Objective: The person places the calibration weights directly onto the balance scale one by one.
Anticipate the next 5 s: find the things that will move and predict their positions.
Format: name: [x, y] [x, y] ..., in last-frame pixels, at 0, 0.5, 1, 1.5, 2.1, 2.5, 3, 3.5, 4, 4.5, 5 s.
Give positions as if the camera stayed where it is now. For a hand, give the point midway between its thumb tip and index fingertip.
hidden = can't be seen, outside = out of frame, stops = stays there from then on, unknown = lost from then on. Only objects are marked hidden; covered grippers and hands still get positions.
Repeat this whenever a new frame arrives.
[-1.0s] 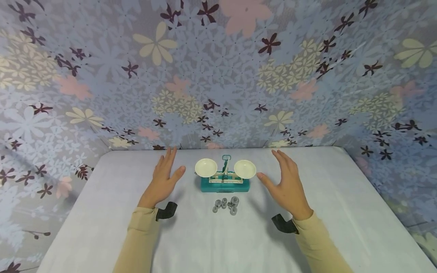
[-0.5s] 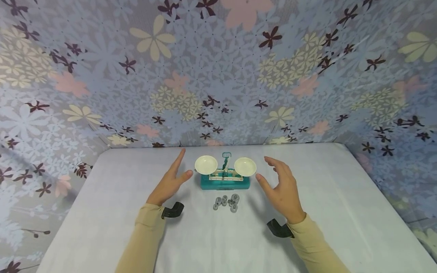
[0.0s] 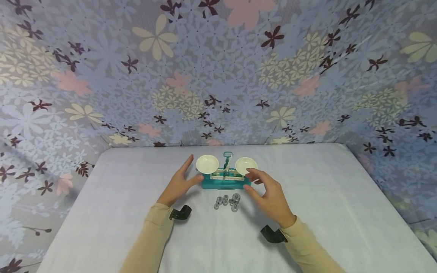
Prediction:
large steel calibration weight: [236, 198] [236, 198] [236, 198] [236, 198] [236, 198] [236, 198] [236, 195] [236, 192] [237, 184] [238, 174] [240, 166]
left hand: [203, 165] [208, 168] [209, 170] [211, 171] stops
right hand: [250, 177] [244, 186] [241, 192] [239, 194] [240, 196] [240, 196] [244, 189] [243, 187] [244, 180] [246, 169] [248, 161]

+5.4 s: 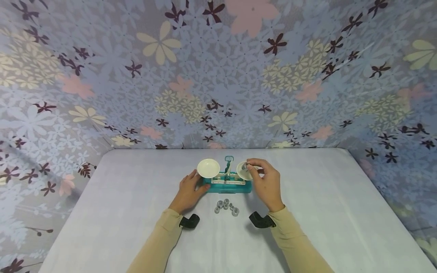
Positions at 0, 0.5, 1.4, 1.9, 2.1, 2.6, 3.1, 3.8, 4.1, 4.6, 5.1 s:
right hand: [253, 163] [255, 162] [255, 163] [255, 163] [255, 163] [256, 162] [253, 164] [243, 181] [243, 190] [241, 200] [241, 202]

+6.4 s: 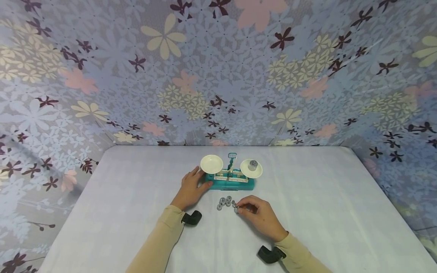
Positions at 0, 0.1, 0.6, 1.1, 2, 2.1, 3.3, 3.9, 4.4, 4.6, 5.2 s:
medium steel calibration weight: [237, 209] [237, 209] [237, 210] [237, 209] [237, 207] [238, 206] [244, 190] [249, 179] [251, 174] [252, 174] [256, 172]
right hand: [242, 206] [242, 206] [243, 206] [244, 204] [245, 202] [246, 202] [252, 188] [256, 176] [258, 172] [260, 170] [264, 168]

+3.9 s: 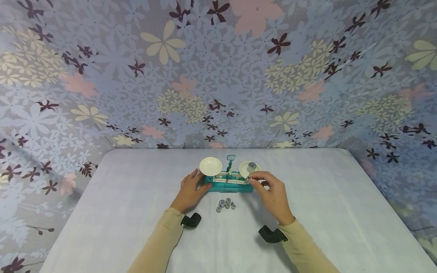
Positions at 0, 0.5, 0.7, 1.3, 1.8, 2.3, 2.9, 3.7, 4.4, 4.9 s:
medium steel calibration weight: [248, 180] [250, 176] [251, 176] [255, 174] stops
right hand: [255, 178] [256, 174] [258, 172] [262, 170] [264, 170] [263, 170] [261, 169] [262, 169] [254, 175] [246, 183]

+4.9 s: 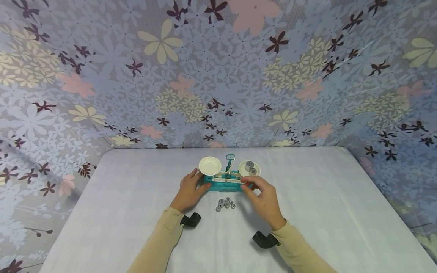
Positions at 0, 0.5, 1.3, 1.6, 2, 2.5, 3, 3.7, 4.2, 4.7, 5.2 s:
right hand: [246, 182] [240, 190] [239, 198] [240, 201] [239, 203] [238, 204] [238, 205] [239, 206] [239, 205] [239, 202] [240, 199]

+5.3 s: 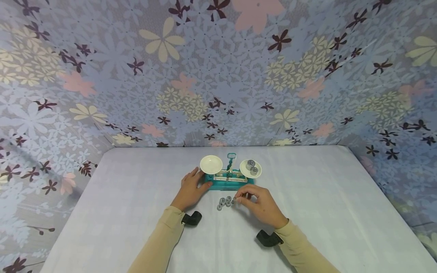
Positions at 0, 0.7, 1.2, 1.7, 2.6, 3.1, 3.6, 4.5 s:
small steel calibration weight: [236, 199] [241, 189] [245, 181] [246, 175] [246, 169] hidden hidden hidden
right hand: [242, 197] [247, 188] [251, 179] [252, 174] [250, 167] [248, 167] [246, 168] [249, 166]

